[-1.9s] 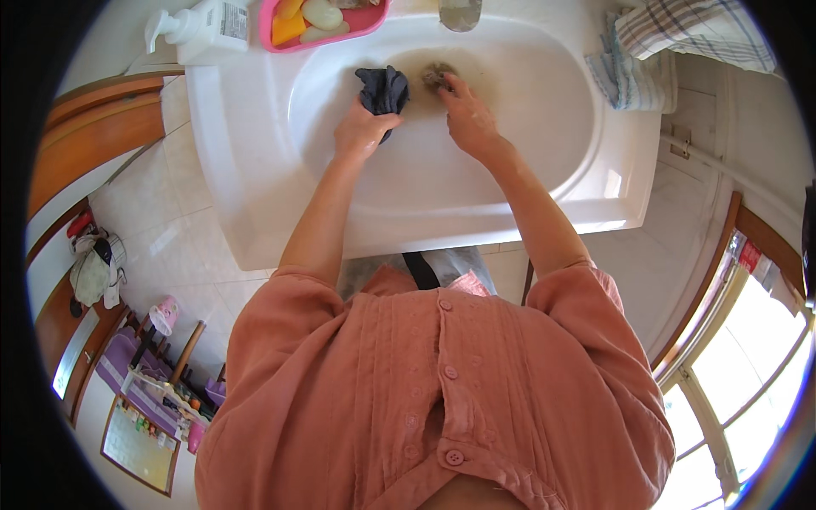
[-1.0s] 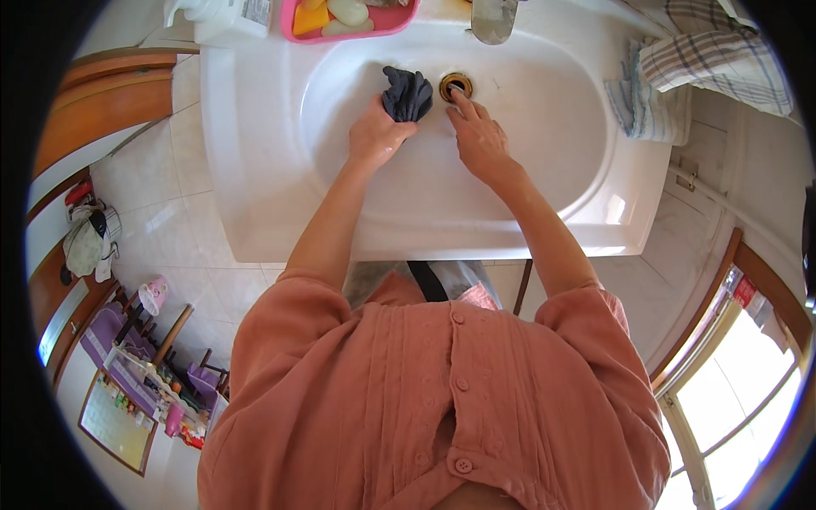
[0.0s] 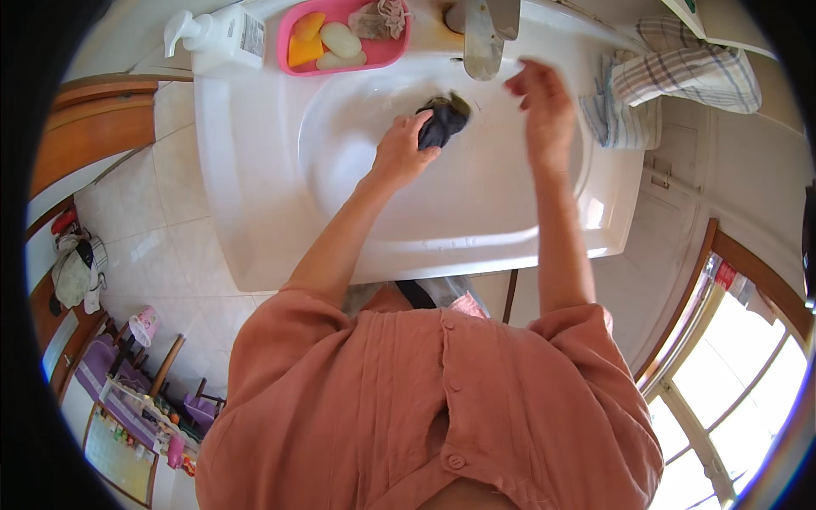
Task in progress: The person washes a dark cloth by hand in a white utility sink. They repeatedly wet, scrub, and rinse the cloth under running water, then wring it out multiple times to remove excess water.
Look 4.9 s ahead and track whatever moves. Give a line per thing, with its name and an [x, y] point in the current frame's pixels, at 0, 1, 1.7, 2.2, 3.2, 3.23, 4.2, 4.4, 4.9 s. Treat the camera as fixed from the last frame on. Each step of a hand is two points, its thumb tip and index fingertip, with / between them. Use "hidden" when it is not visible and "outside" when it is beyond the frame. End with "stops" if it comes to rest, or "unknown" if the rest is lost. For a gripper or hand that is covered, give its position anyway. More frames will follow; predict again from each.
dark grey and green cloth: [441, 122] [443, 123] [437, 118] [446, 130] [443, 133] [439, 138] [439, 128] [430, 132] [417, 115]
left hand: [434, 149]/[423, 114] [435, 112]/[425, 102] [420, 114]/[417, 107] [443, 153]/[430, 138] [389, 142]/[395, 159] [399, 153]/[395, 171] [409, 127]/[401, 124] [410, 121]/[398, 112] [358, 131]/[358, 106]
right hand: [517, 73]/[508, 64] [482, 107]/[470, 102] [465, 127]/[462, 111] [470, 153]/[471, 146] [503, 161]/[499, 155] [503, 168]/[499, 163] [481, 121]/[481, 111] [469, 123]/[470, 119] [488, 104]/[489, 106]

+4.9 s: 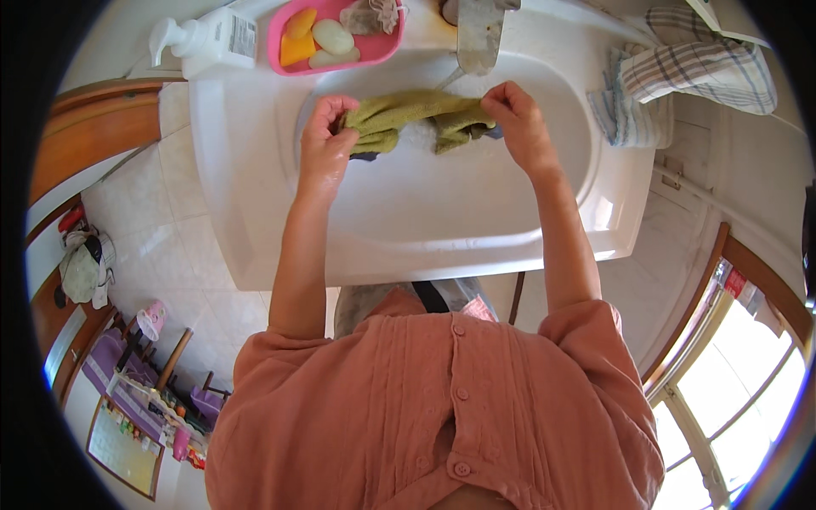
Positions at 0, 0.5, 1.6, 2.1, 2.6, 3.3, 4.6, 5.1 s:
dark grey and green cloth: [414, 115] [427, 113] [432, 120] [433, 118] [431, 117] [435, 121] [428, 135] [420, 132]
left hand: [354, 132]/[353, 106] [396, 95]/[406, 104] [417, 116]/[397, 99] [407, 126]/[379, 95] [399, 111]/[378, 95] [382, 132]/[355, 109] [403, 93]/[389, 96] [384, 114]/[369, 108]
right hand: [489, 102]/[490, 103] [437, 104]/[443, 94] [476, 108]/[476, 98] [533, 42]/[522, 3] [525, 79]/[520, 56] [499, 116]/[508, 97] [463, 124]/[464, 114] [448, 145]/[450, 129]

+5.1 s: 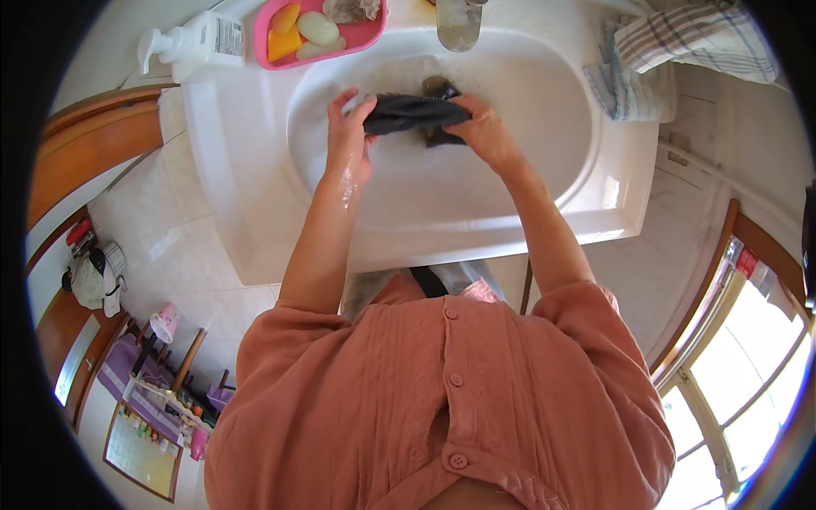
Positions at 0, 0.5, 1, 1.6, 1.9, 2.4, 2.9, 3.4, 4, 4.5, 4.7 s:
dark grey and green cloth: [416, 115] [446, 116] [454, 134] [427, 106] [423, 112] [416, 102] [422, 101] [393, 112] [415, 98] [429, 110] [435, 104]
left hand: [377, 98]/[363, 94] [439, 147]/[435, 121] [476, 155]/[474, 139] [401, 91]/[432, 101] [406, 93]/[413, 92] [397, 91]/[410, 97] [396, 97]/[358, 90] [392, 86]/[415, 96] [398, 81]/[414, 94] [397, 79]/[381, 87] [404, 93]/[368, 92]
right hand: [445, 126]/[446, 110] [444, 114]/[438, 120] [440, 149]/[445, 100] [434, 131]/[422, 102] [424, 101]/[435, 89] [418, 118]/[436, 106] [455, 121]/[470, 85] [376, 146]/[385, 111] [421, 131]/[421, 94] [471, 85]/[476, 81] [455, 101]/[485, 74]

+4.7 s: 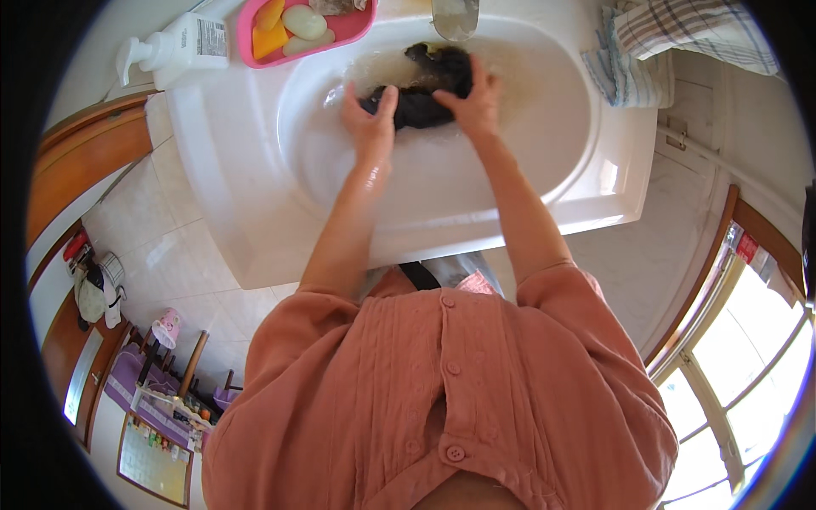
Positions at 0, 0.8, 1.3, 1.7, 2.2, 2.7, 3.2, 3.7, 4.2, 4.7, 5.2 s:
dark grey and green cloth: [427, 93] [416, 94] [438, 124] [424, 120] [416, 126] [413, 119] [423, 112] [406, 131] [478, 155] [467, 146] [421, 139]
left hand: [395, 84]/[358, 85] [372, 103]/[349, 86] [435, 78]/[458, 93] [413, 86]/[421, 94] [411, 82]/[419, 87] [386, 73]/[407, 84] [400, 81]/[406, 80] [397, 91]/[402, 94] [478, 139]/[485, 139] [474, 148]/[476, 121] [409, 105]/[411, 98]
right hand: [448, 90]/[476, 61] [438, 127]/[430, 100] [442, 155]/[434, 137] [453, 151]/[430, 115] [419, 147]/[410, 132] [423, 127]/[425, 108] [451, 91]/[443, 89] [412, 144]/[411, 126] [474, 81]/[451, 90] [448, 78]/[438, 90] [424, 126]/[433, 117]

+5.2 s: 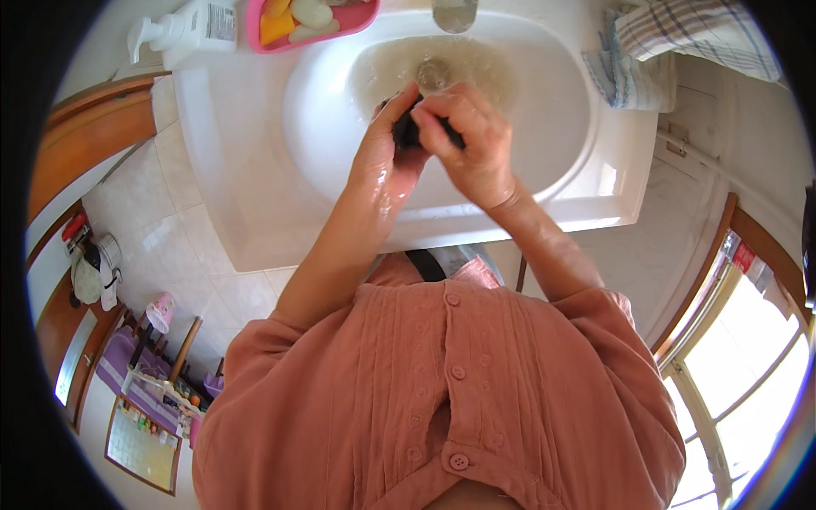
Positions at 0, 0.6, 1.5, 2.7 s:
dark grey and green cloth: [418, 127] [512, 110] [413, 132] [370, 182]
left hand: [408, 94]/[412, 89] [532, 186]/[531, 189] [455, 176]/[448, 172] [400, 128]/[401, 83]
right hand: [421, 115]/[430, 106] [499, 80]/[465, 76] [385, 112]/[389, 125] [494, 257]/[467, 183]

